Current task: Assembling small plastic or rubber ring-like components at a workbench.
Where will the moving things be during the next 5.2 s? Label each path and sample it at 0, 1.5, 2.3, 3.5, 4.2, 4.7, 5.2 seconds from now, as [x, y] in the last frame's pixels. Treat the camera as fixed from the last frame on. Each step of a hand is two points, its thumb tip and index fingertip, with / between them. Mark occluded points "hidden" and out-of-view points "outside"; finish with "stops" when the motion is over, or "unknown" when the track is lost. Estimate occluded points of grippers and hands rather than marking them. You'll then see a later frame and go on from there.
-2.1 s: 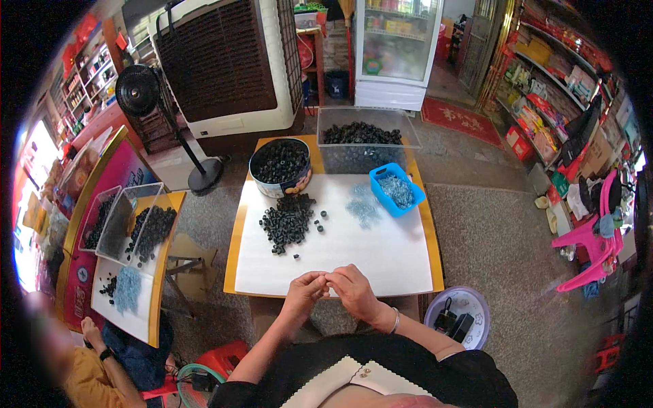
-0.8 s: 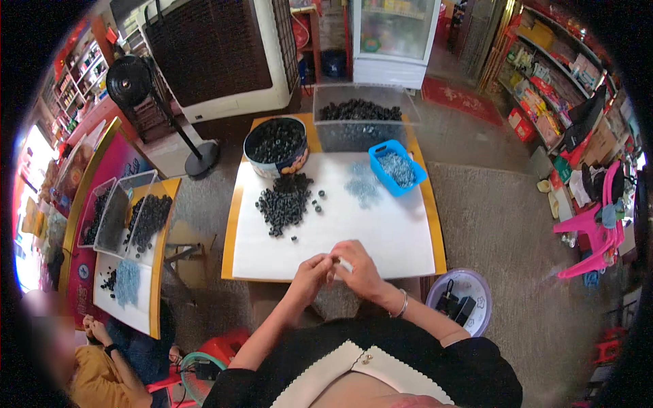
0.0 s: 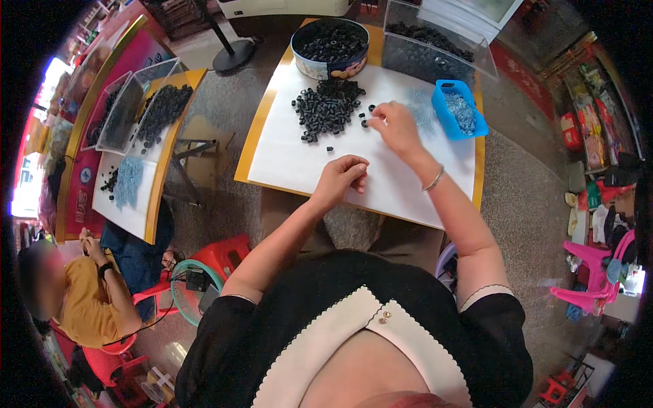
small black ring: [364, 123] [360, 163] [360, 163] [357, 168] [348, 162] stops
small black ring: [361, 115] [361, 115] [361, 115] [361, 115] [361, 115] [361, 115] [367, 136]
left hand: [364, 166]/[368, 166] [355, 158]/[361, 154] [353, 158]/[360, 153] [359, 163]/[366, 157] [354, 157]/[363, 152] [353, 157]/[361, 151] [349, 154]/[357, 149]
right hand: [374, 119]/[378, 113] [410, 117]/[409, 113] [428, 164]/[427, 158] [368, 160]/[371, 159] [358, 154]/[358, 150] [374, 122]/[373, 115] [369, 137]/[369, 134]

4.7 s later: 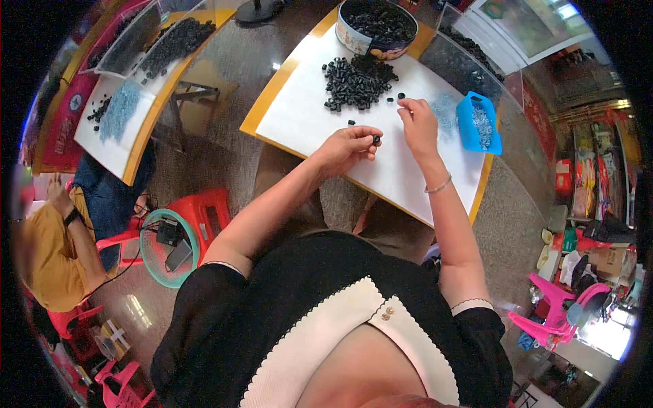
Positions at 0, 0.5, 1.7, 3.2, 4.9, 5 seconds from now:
small black ring: [377, 140] [374, 135] [389, 168] hidden hidden hidden
small black ring: [390, 100] [392, 120] hidden hidden hidden hidden
left hand: [372, 137]/[380, 134] [369, 133]/[377, 130] [386, 164]/[392, 162] [386, 190]/[390, 192] [381, 159]/[386, 158] [381, 154]/[384, 154]
right hand: [401, 109]/[400, 103] [394, 122]/[394, 120] [397, 174]/[400, 173] [389, 197]/[390, 195] [448, 135]/[450, 126] [485, 84]/[488, 75]

